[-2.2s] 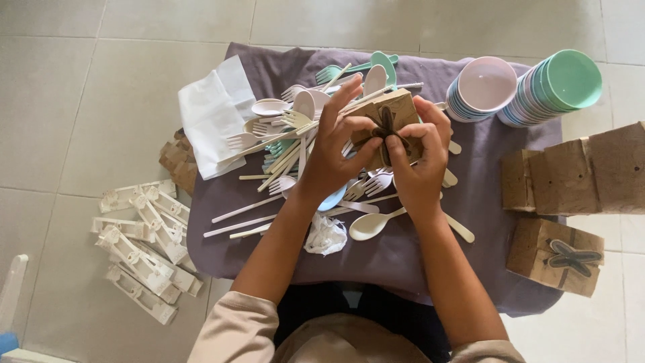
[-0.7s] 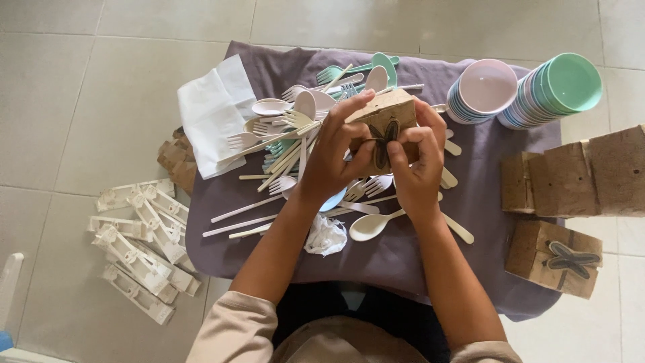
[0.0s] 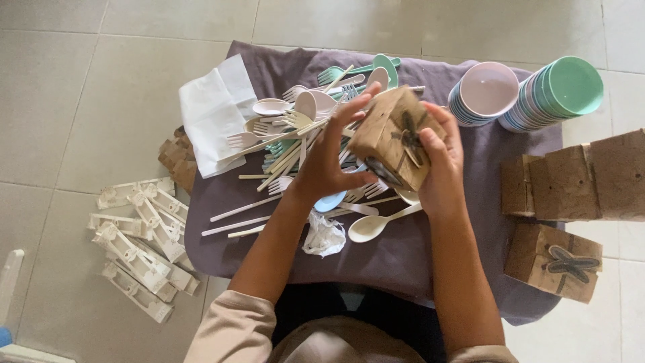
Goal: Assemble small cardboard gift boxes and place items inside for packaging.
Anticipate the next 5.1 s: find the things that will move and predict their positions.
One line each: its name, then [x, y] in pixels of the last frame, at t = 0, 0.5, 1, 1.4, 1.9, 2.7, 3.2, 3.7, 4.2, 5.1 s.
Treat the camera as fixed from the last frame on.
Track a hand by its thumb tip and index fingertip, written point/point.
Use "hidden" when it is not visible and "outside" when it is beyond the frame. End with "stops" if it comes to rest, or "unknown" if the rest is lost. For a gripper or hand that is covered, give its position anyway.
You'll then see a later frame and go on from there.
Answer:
brown cardboard gift box with printed bow: [397, 139] [357, 120] [397, 103] [377, 113] [387, 128] [452, 144] outside outside outside outside
left hand: [386, 187]/[370, 97] [358, 145]/[321, 81] [348, 148]/[334, 81] [343, 137]/[343, 80] [382, 152]/[353, 85] [359, 148]/[371, 93] [375, 134]/[387, 86] [388, 132]/[393, 79] [427, 135]/[414, 73] [224, 115]/[217, 111]
right hand: [424, 131]/[425, 105] [355, 160]/[400, 112] [397, 139]/[436, 117] [392, 140]/[386, 136] [409, 144]/[435, 98] [476, 138]/[445, 121] outside outside outside [490, 269]/[506, 259]

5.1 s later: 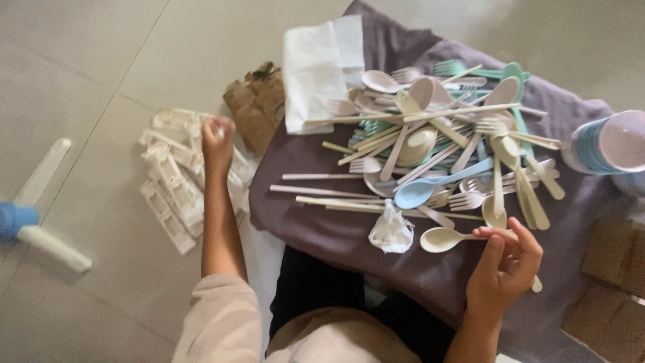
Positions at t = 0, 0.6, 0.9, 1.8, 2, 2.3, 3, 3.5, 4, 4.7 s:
brown cardboard gift box with window and lettering: [256, 111] [256, 111] [249, 144] [400, 112] [420, 111] [428, 108] [436, 96] [433, 96] [385, 90] [416, 120]
left hand: [230, 122]/[222, 119] [219, 153]/[211, 156] [215, 158]/[211, 161] [313, 94]/[303, 90] [354, 112]/[343, 106] [362, 125]/[348, 106] [393, 141]/[367, 88] [381, 139]/[341, 85] [363, 125]/[335, 101] [401, 155]/[396, 144]
right hand: [500, 234]/[513, 223] [497, 217]/[506, 206] [500, 213]/[506, 201] [471, 149]/[469, 95] [457, 119]/[464, 104] [467, 118]/[476, 101] [473, 116]/[487, 95] [474, 115]/[485, 95] [398, 165]/[455, 100] [412, 143]/[428, 131]

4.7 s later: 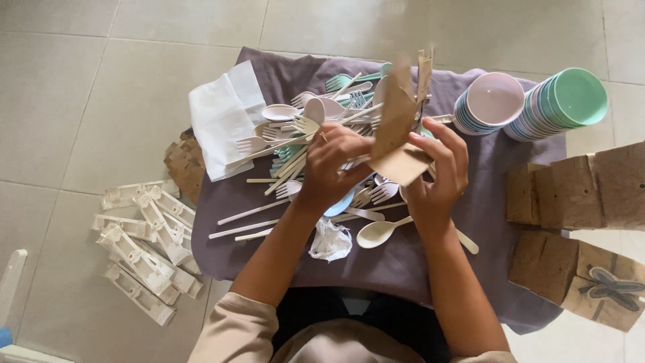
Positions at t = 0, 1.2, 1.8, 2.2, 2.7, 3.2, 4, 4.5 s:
brown cardboard gift box with window and lettering: [401, 126] [397, 138] [402, 144] [401, 109] [400, 113] [390, 112] [394, 120] [413, 119]
left hand: [383, 160]/[378, 147] [404, 188]/[365, 107] [391, 193]/[359, 97] [377, 152]/[356, 99] [381, 180]/[358, 95] [371, 162]/[358, 89] [379, 157]/[378, 117] [405, 183]/[362, 128]
right hand: [394, 148]/[409, 138] [421, 142]/[452, 144] [422, 186]/[455, 95] [394, 164]/[453, 101] [390, 162]/[449, 109] [396, 158]/[438, 118] [374, 161]/[457, 111] [382, 171]/[478, 125]

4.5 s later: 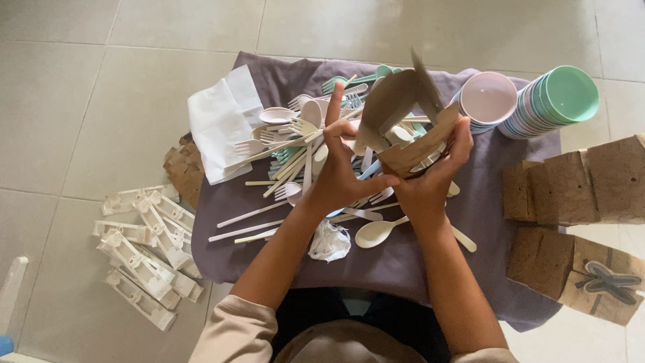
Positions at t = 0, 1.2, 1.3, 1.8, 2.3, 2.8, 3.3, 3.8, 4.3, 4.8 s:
brown cardboard gift box with window and lettering: [406, 121] [402, 122] [398, 127] [410, 127] [409, 127] [407, 127] [404, 130] [398, 127] [391, 128] [387, 129]
left hand: [399, 184]/[356, 131] [395, 175]/[355, 141] [395, 172]/[358, 144] [397, 176]/[374, 153] [396, 174]/[373, 155] [395, 176]/[371, 156] [396, 178]/[362, 158] [392, 175]/[355, 158] [390, 176]/[340, 141] [381, 179]/[338, 142]
right hand: [377, 173]/[470, 125] [433, 150]/[444, 113] [438, 151]/[440, 122] [423, 147]/[452, 108] [425, 146]/[436, 125] [423, 148]/[427, 118] [423, 146]/[420, 121] [403, 168]/[404, 138] [400, 169]/[401, 134] [412, 177]/[453, 133]

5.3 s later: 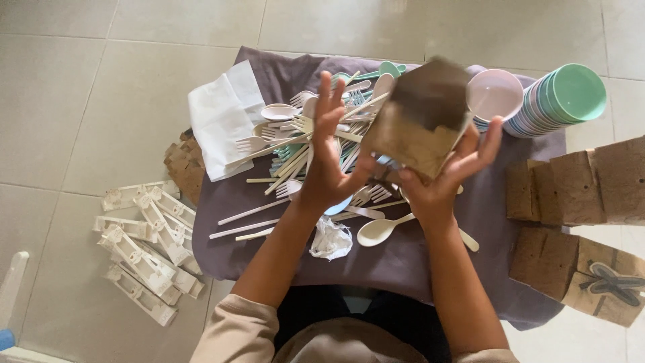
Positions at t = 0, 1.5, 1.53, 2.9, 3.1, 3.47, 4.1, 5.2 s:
brown cardboard gift box with window and lettering: [418, 119] [411, 128] [411, 128] [407, 128] [405, 127] [399, 101] [374, 113] [384, 134]
left hand: [381, 168]/[354, 112] [392, 165]/[400, 136] [392, 164]/[401, 135] [393, 168]/[393, 145] [395, 171]/[393, 145] [375, 142]/[361, 109] [387, 164]/[324, 97] [400, 179]/[387, 121]
right hand: [393, 170]/[499, 125] [397, 151]/[421, 145] [396, 151]/[422, 145] [422, 139]/[446, 112] [424, 134]/[434, 128] [422, 142]/[452, 110] [403, 150]/[408, 140] [414, 140]/[415, 135]

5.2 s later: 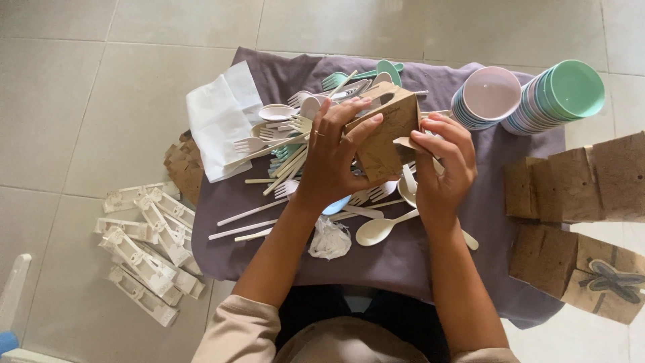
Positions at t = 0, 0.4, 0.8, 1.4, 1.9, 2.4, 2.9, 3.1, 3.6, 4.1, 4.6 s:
left hand: [400, 177]/[385, 118] [397, 175]/[381, 115] [395, 173]/[371, 113] [397, 188]/[369, 113] [386, 180]/[353, 109] [374, 184]/[354, 106] [384, 200]/[360, 108] [397, 197]/[372, 120] [399, 178]/[389, 143] [397, 171]/[388, 139] [395, 172]/[390, 142]
right hand: [414, 137]/[414, 132] [405, 137]/[398, 136] [397, 142]/[411, 133] [397, 157]/[405, 137] [408, 157]/[419, 123] [382, 160]/[394, 149] [397, 157]/[398, 153] [411, 155]/[417, 147] [381, 170]/[408, 138] [378, 167]/[417, 130] [421, 148]/[426, 144]

